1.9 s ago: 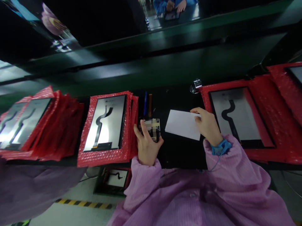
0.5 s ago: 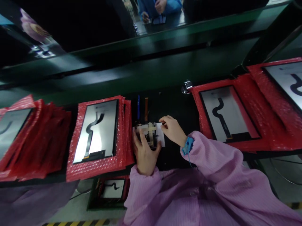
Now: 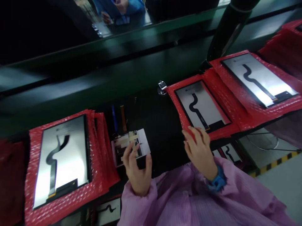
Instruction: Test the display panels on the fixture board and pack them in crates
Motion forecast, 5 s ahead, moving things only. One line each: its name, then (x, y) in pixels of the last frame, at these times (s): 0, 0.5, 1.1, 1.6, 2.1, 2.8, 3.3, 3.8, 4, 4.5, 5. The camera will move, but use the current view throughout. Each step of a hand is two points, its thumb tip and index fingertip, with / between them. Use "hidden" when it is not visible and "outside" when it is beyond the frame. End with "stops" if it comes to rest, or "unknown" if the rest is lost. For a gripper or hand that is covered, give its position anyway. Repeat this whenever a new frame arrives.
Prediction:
display panel with flex cable: (201, 107) (201, 108) (180, 134) (172, 131) (165, 128) (162, 129) stops
red bubble-wrap sleeve: (200, 109) (200, 110) (178, 134) (171, 133) (165, 130) stops
blue marker pen: (115, 119) (115, 119) (115, 119) (115, 119) (115, 119) (111, 112) (190, 161) (208, 147) (186, 148) (183, 150) (224, 141)
blue pen cap: hidden hidden hidden hidden hidden hidden (172, 170) (129, 172) (155, 156) (154, 153) (154, 153)
left hand: (148, 152)/(142, 144) (194, 146)/(187, 131) (176, 149)/(170, 141) (154, 142)/(165, 141) (134, 148)/(135, 142) (110, 126)/(104, 115) (176, 175)/(174, 174) (129, 170)/(136, 180) (156, 157)/(158, 161) (154, 153)/(157, 159) (154, 153)/(156, 158)
right hand: (186, 141)/(181, 132) (199, 137)/(194, 135) (204, 144)/(203, 133) (193, 135)/(191, 125) (181, 136)/(183, 125) (181, 144)/(178, 139) (172, 163)/(172, 169) (202, 136)/(187, 137) (171, 143)/(172, 144) (168, 145)/(176, 152) (209, 127)/(212, 127)

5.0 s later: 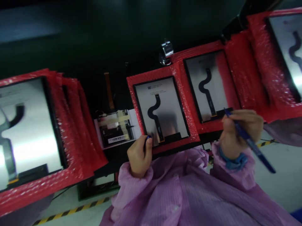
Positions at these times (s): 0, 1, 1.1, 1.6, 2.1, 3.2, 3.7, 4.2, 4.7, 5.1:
blue marker pen: (249, 141) (265, 130) (232, 140) (196, 149) (189, 164) (85, 89) stops
blue pen cap: (148, 137) (152, 146) (166, 153) (176, 159) hidden hidden hidden hidden hidden hidden
orange ribbon cable: (109, 92) (109, 92) (109, 92) (109, 92) (109, 92) (105, 89) (85, 79) (118, 96) (132, 111) (136, 114)
left hand: (149, 139)/(151, 143) (155, 146)/(157, 141) (170, 153)/(173, 147) (179, 162)/(182, 157) (165, 180)/(158, 162) (110, 99)/(92, 83) (86, 80)/(98, 88) (116, 94)/(123, 96) (131, 111)/(134, 115) (133, 112)/(136, 118)
right hand: (225, 118)/(227, 118) (234, 121)/(228, 126) (216, 140)/(203, 145) (181, 148)/(166, 143) (159, 197)/(120, 162) (151, 122)/(146, 99) (152, 117)/(143, 101) (148, 103)/(133, 105) (142, 112)/(146, 116) (140, 113)/(143, 116)

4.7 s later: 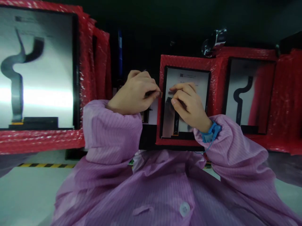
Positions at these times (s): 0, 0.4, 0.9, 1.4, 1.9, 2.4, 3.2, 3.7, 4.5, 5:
display panel with flex cable: (185, 104) (185, 104) (185, 104) (185, 104) (185, 104) (185, 104) (185, 104) (185, 109) (181, 109) (144, 107)
orange ribbon cable: (158, 94) (161, 98) hidden hidden hidden hidden (146, 89) (146, 89) (146, 89) hidden
left hand: (157, 93)/(158, 98) (160, 96)/(159, 103) (161, 95)/(159, 102) (161, 95)/(161, 102) (163, 96)/(160, 103) (164, 96)/(158, 102) (148, 121)/(149, 111) (151, 123)/(156, 113) (163, 126)/(164, 120) (125, 107)/(132, 87)
right hand: (172, 99)/(172, 105) (168, 99)/(169, 103) (168, 98)/(168, 103) (168, 98)/(167, 103) (167, 99)/(166, 104) (166, 100)/(168, 106) (187, 88)/(177, 86) (191, 109)/(196, 99) (216, 152)/(221, 122) (143, 161)/(148, 121)

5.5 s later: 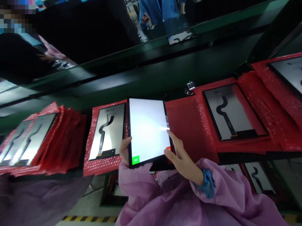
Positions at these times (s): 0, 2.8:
display panel with flex cable: (149, 131) (162, 121)
left hand: (132, 136)/(136, 132) (140, 133)/(150, 124)
right hand: (165, 149)/(166, 131) (177, 124)/(184, 126)

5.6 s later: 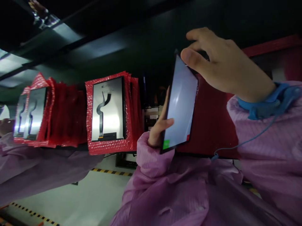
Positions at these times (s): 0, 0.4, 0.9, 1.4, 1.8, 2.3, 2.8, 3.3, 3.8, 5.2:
display panel with flex cable: (179, 104) (198, 111) (200, 110) (208, 109) (209, 107) (199, 113) (199, 113) (199, 113) (199, 113) (180, 112)
red bubble-wrap sleeve: (210, 122) (210, 122) (210, 122) (210, 122) (210, 122) (210, 122) (210, 122) (210, 122) (210, 122) (179, 116)
orange ribbon cable: hidden (163, 97) (163, 97) (163, 97) (163, 97) (163, 97) (169, 108) (167, 108) (167, 107) hidden
left hand: (161, 114)/(168, 106) (175, 125)/(175, 114) (169, 131)/(167, 121) (173, 134)/(168, 122) (178, 139)/(179, 125) (174, 133)/(179, 124) (170, 111)/(171, 114) (170, 112)/(171, 114) (170, 112)/(171, 115) (154, 135)/(150, 125)
right hand: (182, 54)/(185, 39) (201, 58)/(200, 48) (201, 64)/(206, 49) (214, 65)/(221, 35) (227, 78)/(234, 49) (175, 108)/(175, 108) (176, 113)/(175, 116) (173, 113)/(172, 116) (173, 114)/(173, 116) (236, 50)/(227, 52)

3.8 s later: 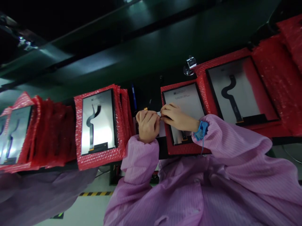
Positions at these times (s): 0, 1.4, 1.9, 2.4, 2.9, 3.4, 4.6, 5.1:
display panel with flex cable: (185, 114) (168, 116) (93, 127) (95, 128) stops
red bubble-wrap sleeve: (186, 117) (167, 118) (93, 131) (97, 131) stops
display panel with flex cable: (241, 92) (241, 92) (241, 92) (241, 92) (245, 96) (204, 118) (184, 112) (184, 112)
red bubble-wrap sleeve: (240, 94) (240, 94) (240, 94) (240, 94) (244, 97) (201, 118) (180, 111) (180, 111)
orange ribbon cable: (156, 113) hidden (145, 98) (145, 98) (145, 98) (145, 98) (141, 98) (143, 88)
left hand: (158, 117)/(160, 119) (144, 139)/(141, 131) (78, 147)/(72, 155) unknown
right hand: (161, 118)/(162, 120) (199, 62)/(194, 64) (175, 96)/(170, 95) (209, 119)/(210, 112) (227, 135)/(221, 132) (200, 154)/(188, 151) (179, 121)/(175, 101) (177, 119)/(169, 103)

